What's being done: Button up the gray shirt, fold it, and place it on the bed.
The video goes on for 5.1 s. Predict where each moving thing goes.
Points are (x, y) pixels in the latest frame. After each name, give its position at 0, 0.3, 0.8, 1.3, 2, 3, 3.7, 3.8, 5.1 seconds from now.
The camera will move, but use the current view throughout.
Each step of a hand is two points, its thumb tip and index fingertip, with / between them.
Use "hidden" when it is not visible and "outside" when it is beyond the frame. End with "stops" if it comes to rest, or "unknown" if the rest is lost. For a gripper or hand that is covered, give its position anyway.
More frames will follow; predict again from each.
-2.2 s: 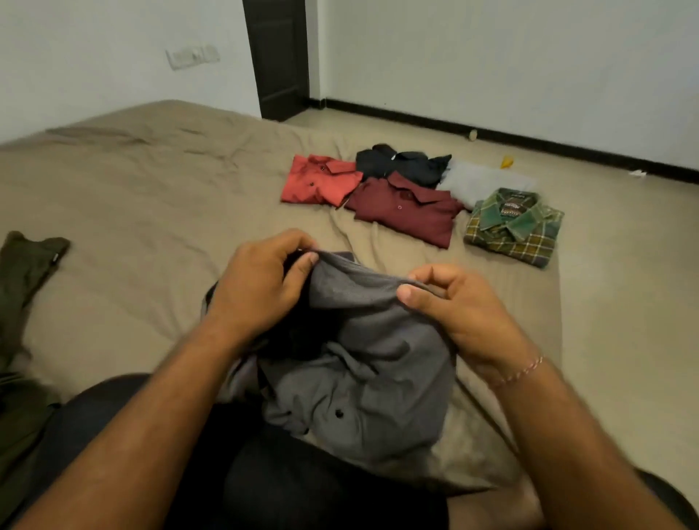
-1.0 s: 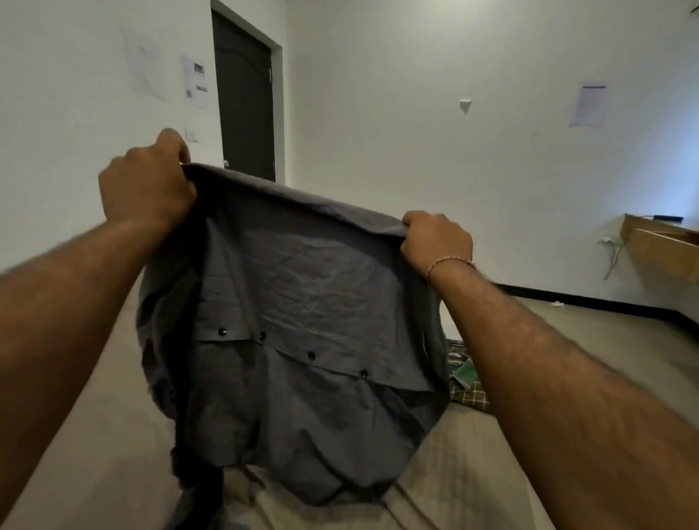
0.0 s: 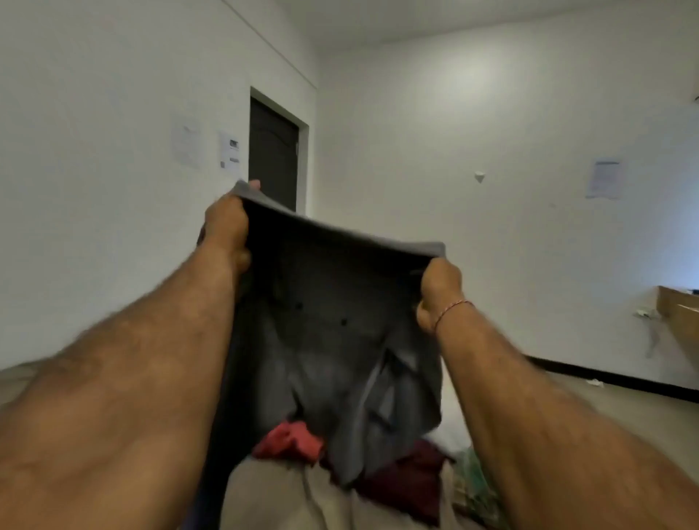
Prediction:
gray and navy gradient shirt: (333, 333) (321, 192) outside outside outside outside outside outside outside
left hand: (259, 191)/(266, 188) (241, 114)/(252, 106) outside outside outside outside outside outside outside
right hand: (423, 270)/(410, 261) (460, 203)/(450, 187) outside outside outside outside outside outside outside

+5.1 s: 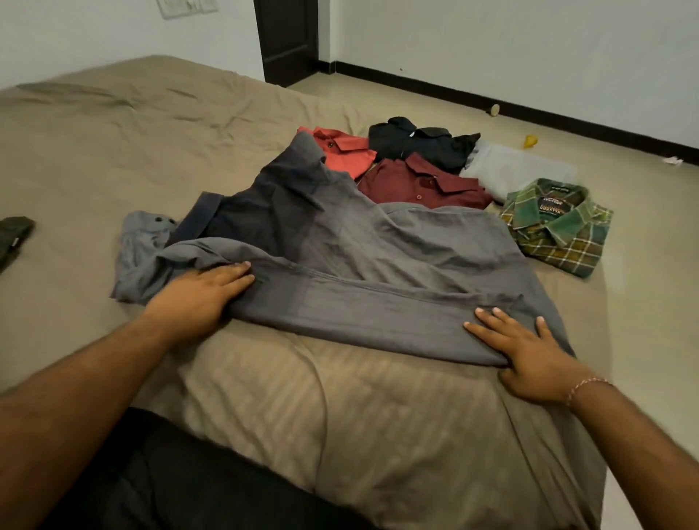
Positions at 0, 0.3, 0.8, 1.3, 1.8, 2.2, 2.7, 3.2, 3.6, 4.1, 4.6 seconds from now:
gray and navy gradient shirt: (355, 268) (356, 272) (347, 333) (350, 332) (357, 338) (350, 337) (351, 347) (346, 355) (327, 316) (320, 340) (326, 345)
left hand: (226, 307)/(252, 273) (212, 297)/(235, 268) (156, 368)/(200, 342) (237, 336)/(232, 324) (350, 235)/(366, 225) (325, 232)/(320, 224) (238, 228)/(235, 213) (200, 297)/(216, 281) (108, 289)/(81, 295) outside (371, 464)/(382, 410)
right hand: (504, 368)/(468, 319) (529, 358)/(495, 320) (583, 466)/(539, 410) (450, 384)/(448, 330) (449, 265)/(444, 243) (455, 274)/(458, 273) (529, 294)/(522, 281) (519, 396)/(503, 365) (306, 387)/(294, 337) (214, 364)/(233, 307) (479, 315)/(408, 322)

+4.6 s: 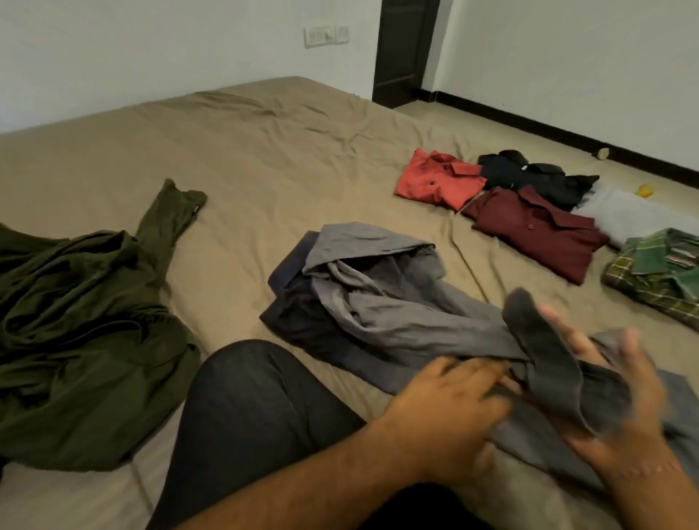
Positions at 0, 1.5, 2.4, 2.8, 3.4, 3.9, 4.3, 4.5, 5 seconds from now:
gray and navy gradient shirt: (448, 333) (494, 357) (476, 359) (481, 360) (469, 355) (431, 344) (438, 344) (434, 343) (440, 331)
left hand: (486, 440)/(500, 398) (348, 300)/(348, 296) (372, 355)/(379, 310) (417, 374)/(417, 346) (399, 282)/(401, 282) (400, 318)/(399, 271) (404, 321)/(397, 274) (406, 316)/(408, 271) (400, 300)/(391, 255)
right hand: (609, 336)/(524, 332) outside outside/(696, 458) (601, 442)/(607, 412) (526, 365)/(529, 341) (418, 257)/(426, 251) (434, 258)/(442, 250) (416, 253)/(419, 258) (492, 206)/(496, 193)

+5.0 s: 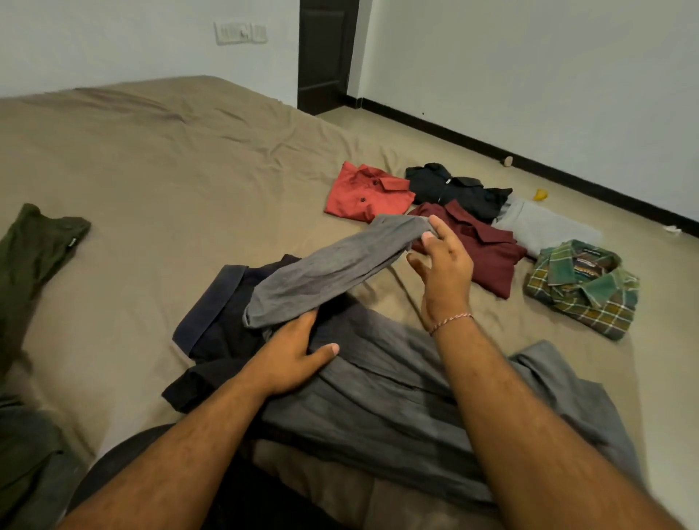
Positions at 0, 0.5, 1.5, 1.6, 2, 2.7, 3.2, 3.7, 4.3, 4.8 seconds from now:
gray and navy gradient shirt: (382, 377) (403, 387) (417, 407) (419, 401) (410, 400) (409, 393) (428, 401) (418, 401) (383, 390) (380, 386)
left hand: (337, 344)/(323, 291) (342, 363)/(356, 324) (354, 341)/(370, 311) (339, 330)/(358, 300) (341, 353)/(340, 306) outside/(565, 458) (586, 497)/(559, 429) (572, 492)/(572, 430) (471, 410)/(504, 399) (496, 396)/(492, 350)
right hand: (425, 237)/(428, 222) (627, 354)/(633, 342) (607, 399)/(617, 361) (631, 394)/(642, 360) (584, 412)/(582, 384) (538, 390)/(534, 349) (568, 362)/(571, 381) (612, 427)/(602, 408) (490, 395)/(491, 353) (504, 368)/(506, 348)

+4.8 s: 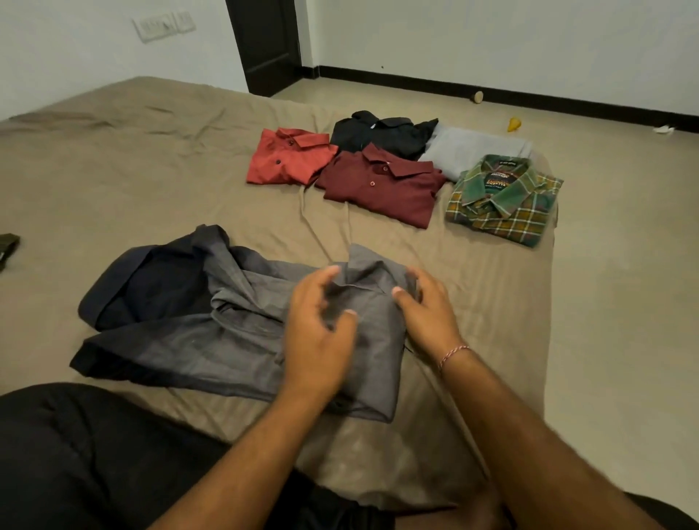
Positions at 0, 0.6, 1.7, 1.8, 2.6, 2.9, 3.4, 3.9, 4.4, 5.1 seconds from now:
gray and navy gradient shirt: (251, 322) (252, 321) (313, 353) (314, 346) (241, 320) (161, 316) (155, 288) (179, 291) (210, 281) (244, 175)
left hand: (348, 309)/(339, 267) (403, 331)/(373, 311) (334, 304)/(336, 287) (315, 309)/(315, 283) (203, 286)/(205, 283) (139, 269)/(152, 258) (155, 249)/(181, 260) (120, 266)/(173, 268) (189, 280)/(187, 269) (241, 185)/(227, 150)
right hand: (395, 289)/(403, 271) (406, 301)/(387, 300) (380, 317)/(388, 308) (373, 316)/(384, 311) (293, 266)/(313, 243) (227, 282)/(247, 262) (180, 275)/(194, 250) (211, 350)/(217, 294) (279, 299)/(299, 258) (280, 203)/(298, 171)

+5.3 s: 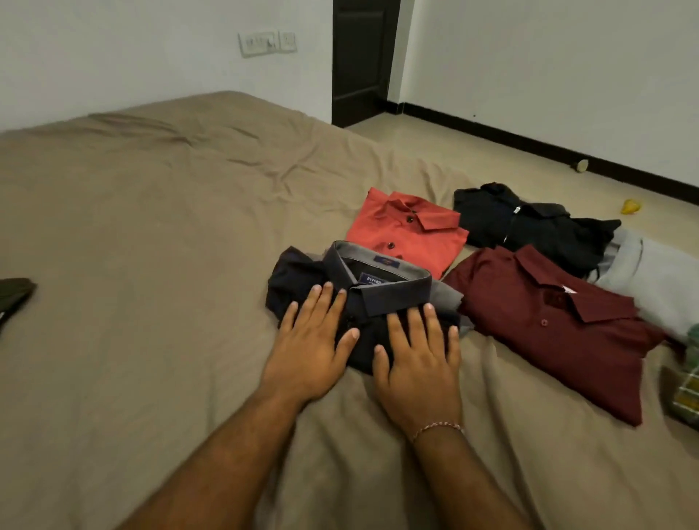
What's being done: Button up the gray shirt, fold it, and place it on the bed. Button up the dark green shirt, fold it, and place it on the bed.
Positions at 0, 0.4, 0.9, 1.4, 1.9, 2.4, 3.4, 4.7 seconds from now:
gray and navy gradient shirt: (366, 306) (358, 329) (358, 329) (358, 329) (358, 329) (358, 329) (358, 329) hidden
dark green shirt: (12, 297) (12, 297) outside (230, 383) (312, 435) (350, 477) (285, 469) (611, 238)
left hand: (351, 333)/(340, 294) (258, 407)/(260, 365) outside outside outside outside outside unknown
right hand: (382, 354)/(395, 320) (256, 473)/(259, 397) outside outside outside outside outside unknown

